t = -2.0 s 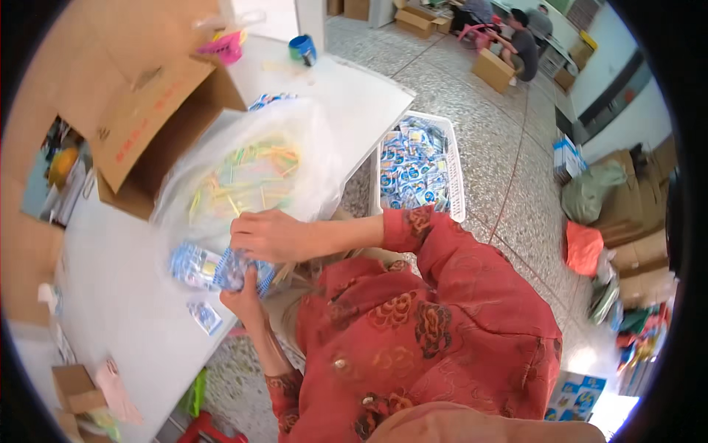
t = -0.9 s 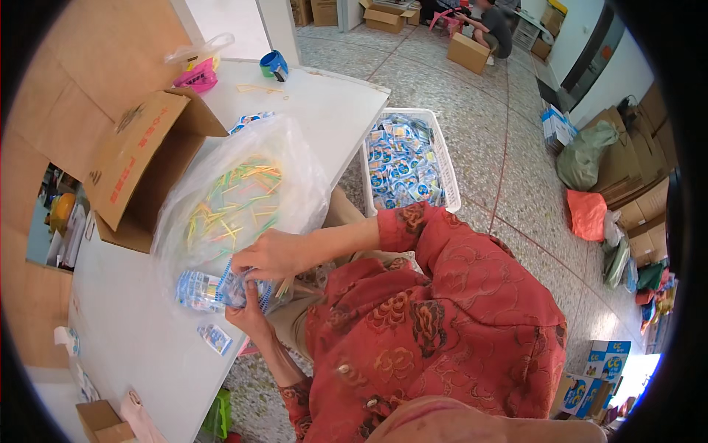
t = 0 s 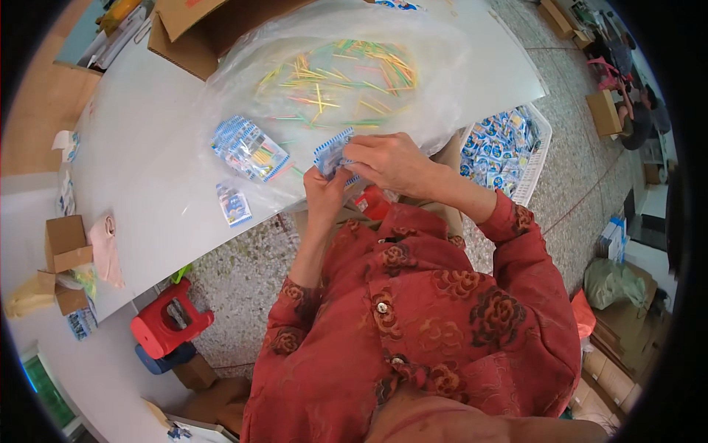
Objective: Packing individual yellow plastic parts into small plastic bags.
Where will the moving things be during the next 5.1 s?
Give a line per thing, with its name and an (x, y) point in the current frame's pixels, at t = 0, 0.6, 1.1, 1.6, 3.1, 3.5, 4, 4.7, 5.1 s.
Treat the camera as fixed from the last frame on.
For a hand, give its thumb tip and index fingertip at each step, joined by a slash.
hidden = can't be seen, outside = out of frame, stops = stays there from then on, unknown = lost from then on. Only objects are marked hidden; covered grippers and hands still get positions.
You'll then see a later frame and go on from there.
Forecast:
stack of empty blue-and-white packets: (335, 158) (335, 144) (331, 150) (327, 156) (331, 127) (337, 117) (332, 102) (329, 99) (323, 99)
small blue-and-white packet: hidden hidden hidden hidden (331, 123) (336, 114) (332, 98) (330, 95) (327, 94)
bunch of multicolored plastic sticks: hidden hidden hidden (377, 50) (366, 58) (356, 73) (348, 68) (337, 80) (332, 76)
left hand: (347, 163)/(349, 160) (344, 148)/(341, 138) (340, 158)/(327, 140) (337, 160)/(330, 147) (341, 134)/(338, 123) (346, 123)/(344, 114) (340, 107)/(339, 98) (337, 101)/(335, 95) (331, 101)/(330, 94)
right hand: (351, 167)/(355, 160) (376, 69)/(373, 62) (405, 45)/(401, 37) (377, 56)/(375, 44) (357, 76)/(359, 85) (347, 90)/(355, 92) (337, 65)/(335, 72) (334, 60)/(318, 61) (345, 71)/(339, 68)

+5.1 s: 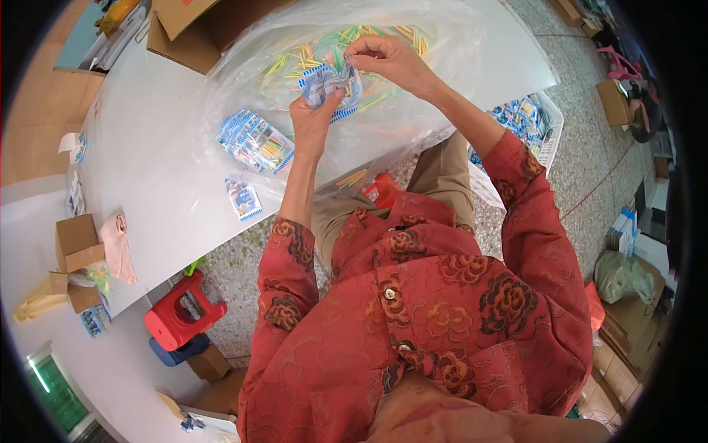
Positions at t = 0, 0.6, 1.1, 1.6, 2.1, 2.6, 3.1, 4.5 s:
stack of empty blue-and-white packets: (331, 90) (307, 101) (340, 116) (333, 138) (342, 137) (352, 133) (353, 135) (263, 191)
small blue-and-white packet: (334, 85) (358, 56) (335, 83) (326, 109) (337, 107) (348, 106) (347, 108) (271, 151)
bunch of multicolored plastic sticks: (338, 66) (358, 62) (337, 90) (328, 117) (339, 115) (350, 116) (348, 119) (272, 151)
few yellow plastic sticks: hidden hidden hidden hidden (389, 33) (359, 65) (351, 76) hidden
left hand: (339, 92)/(337, 84) (310, 100)/(312, 94) (341, 120)/(341, 114) (335, 142)/(334, 138) (343, 141)/(341, 131) (351, 139)/(350, 126) (351, 140)/(350, 127) (269, 189)/(266, 184)
right hand: (351, 61)/(345, 58) (373, 39)/(370, 39) (350, 67)/(344, 69) (410, 49)/(409, 43) (391, 42)/(396, 42) (359, 74)/(352, 72) (353, 88)/(342, 85) (265, 135)/(266, 124)

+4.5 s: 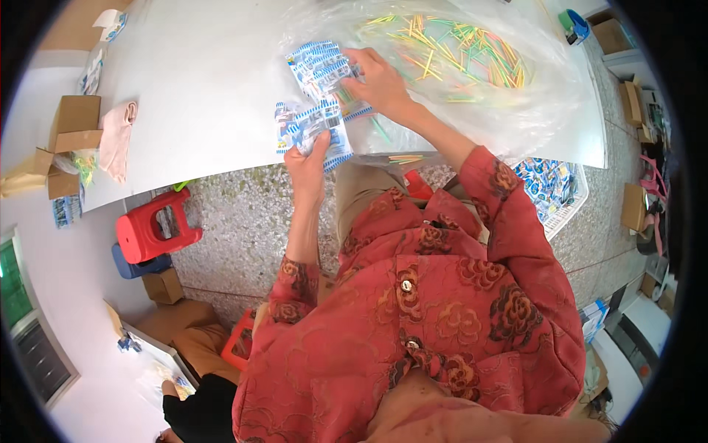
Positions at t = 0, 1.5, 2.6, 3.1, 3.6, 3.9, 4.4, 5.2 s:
stack of empty blue-and-white packets: (316, 133) (396, 117) (401, 133) (412, 129) (418, 125) (412, 118) (392, 111) (400, 115)
small blue-and-white packet: hidden (395, 113) (400, 129) (412, 125) (417, 121) (411, 115) (393, 109) (401, 113)
large clear plastic bag of sticks: (442, 72) (442, 72) (442, 72) (442, 72) (442, 72) (442, 72) (443, 45) (439, 61)
left hand: (325, 134)/(323, 127) (404, 128)/(399, 111) (411, 135)/(409, 122) (417, 134)/(416, 121) (420, 133)/(420, 126) (421, 122)/(420, 117) (398, 119)/(394, 110) unknown
right hand: (344, 78)/(347, 69) (427, 110)/(425, 89) (434, 124)/(431, 112) (441, 127)/(448, 119) (436, 129)/(442, 121) (436, 101)/(435, 93) outside (453, 37)/(446, 28)

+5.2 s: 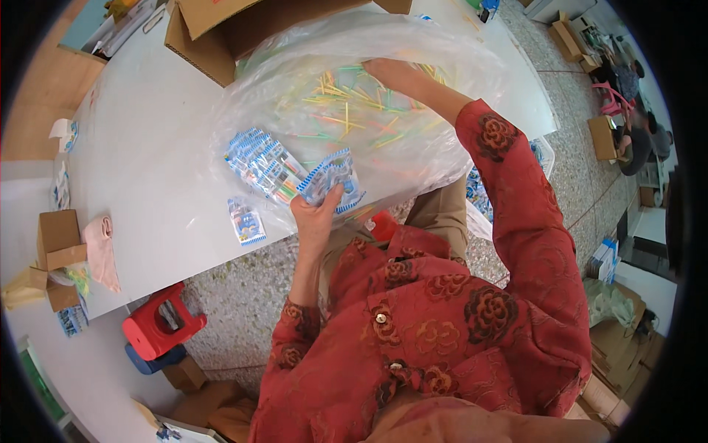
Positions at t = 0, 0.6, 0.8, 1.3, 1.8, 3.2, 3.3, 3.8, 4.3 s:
stack of empty blue-and-white packets: (336, 179) (342, 180) (349, 175) (356, 165) (363, 166) (336, 162) (323, 169) (291, 221) (315, 189)
small blue-and-white packet: (335, 176) (342, 177) (348, 172) (353, 162) (361, 162) (379, 127) (381, 125) (289, 168) (285, 175)
bunch of green and yellow plastic sticks: hidden (403, 63) (399, 92) (419, 95) (407, 119) (378, 139) (382, 135) (293, 173) (292, 177)
right hand: (370, 71)/(361, 63) (395, 66)/(397, 66) (391, 95)/(396, 88) (412, 100)/(409, 98) (400, 128)/(399, 126) (402, 111)/(395, 106) (397, 103)/(391, 98) (288, 149)/(286, 144) (320, 178)/(327, 170)

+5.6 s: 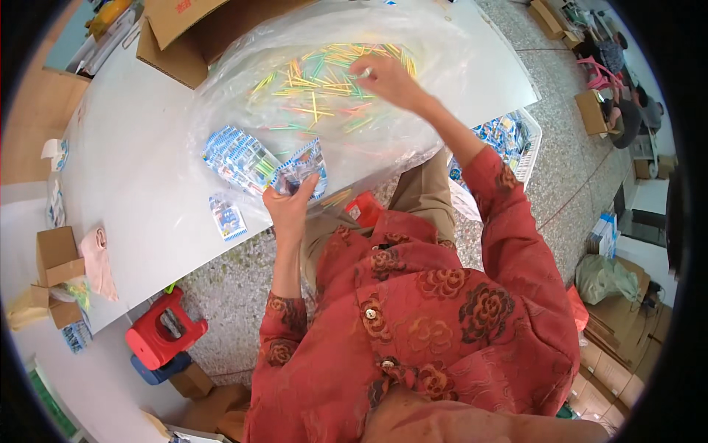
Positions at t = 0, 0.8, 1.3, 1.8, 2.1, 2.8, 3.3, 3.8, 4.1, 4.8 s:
stack of empty blue-and-white packets: (300, 173) (299, 177) (300, 175) (300, 174) (304, 175) (316, 161) (329, 149) (328, 149) (324, 136) (314, 99)
small blue-and-white packet: (300, 169) (299, 174) (300, 172) (300, 172) (304, 172) (316, 158) (329, 146) (328, 146) (323, 133) (314, 96)
bunch of yellow and orange plastic sticks: hidden hidden hidden hidden (353, 54) (364, 76) (359, 107) (352, 110) (336, 100) (303, 66)
left hand: (313, 177)/(303, 163) (313, 184)/(302, 169) (313, 182)/(305, 172) (313, 184)/(305, 172) (316, 183)/(308, 170) (328, 170)/(320, 155) (342, 154)/(336, 142) (344, 154)/(339, 145) (340, 141)/(335, 133) (324, 101)/(320, 93)
right hand: (357, 80)/(352, 72) (364, 43)/(365, 40) (355, 47)/(352, 40) (359, 63)/(354, 51) (358, 55)/(353, 47) (358, 85)/(358, 81) (345, 118)/(341, 113) (348, 129)/(345, 124) (336, 107)/(333, 101) (326, 66)/(318, 57)

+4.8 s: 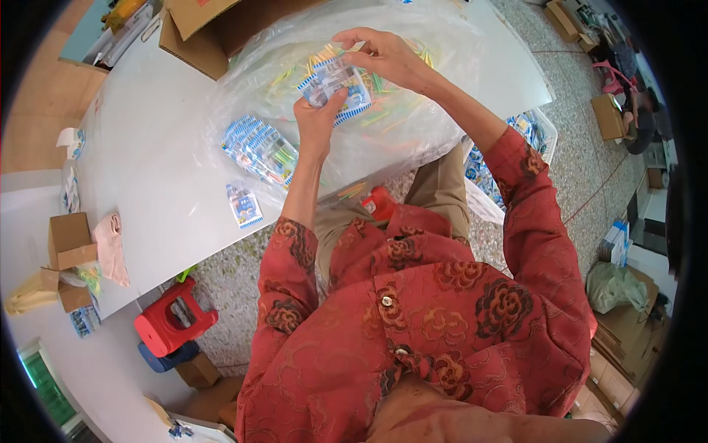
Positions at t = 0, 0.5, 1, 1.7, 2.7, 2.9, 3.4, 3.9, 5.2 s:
stack of empty blue-and-white packets: (335, 91) (332, 91) (315, 100) (306, 135) (295, 162) (293, 162) (292, 158) (295, 158) (318, 170)
small blue-and-white packet: (335, 87) (334, 88) (351, 83) (321, 107) (316, 141) (314, 139) (312, 136) (312, 138) (275, 163)
bunch of yellow and orange plastic sticks: (324, 59) (324, 61) (352, 91) (323, 115) (319, 151) (317, 150) (315, 146) (317, 147) (282, 162)
single yellow plastic stick: hidden hidden hidden hidden hidden (322, 71) (320, 100) hidden hidden
left hand: (344, 93)/(341, 85) (342, 96)/(338, 86) (329, 101)/(327, 94) (326, 127)/(321, 116) (317, 159)/(311, 151) (316, 159)/(310, 150) (318, 157)/(308, 145) (317, 155)/(312, 147) (328, 173)/(328, 169)
right hand: (347, 59)/(340, 50) (350, 68)/(343, 72) (360, 66)/(354, 64) (351, 87)/(346, 84) (340, 92)/(331, 88) (327, 84)/(325, 82) (325, 111)/(324, 108) (326, 108)/(311, 95) (327, 168)/(322, 159)

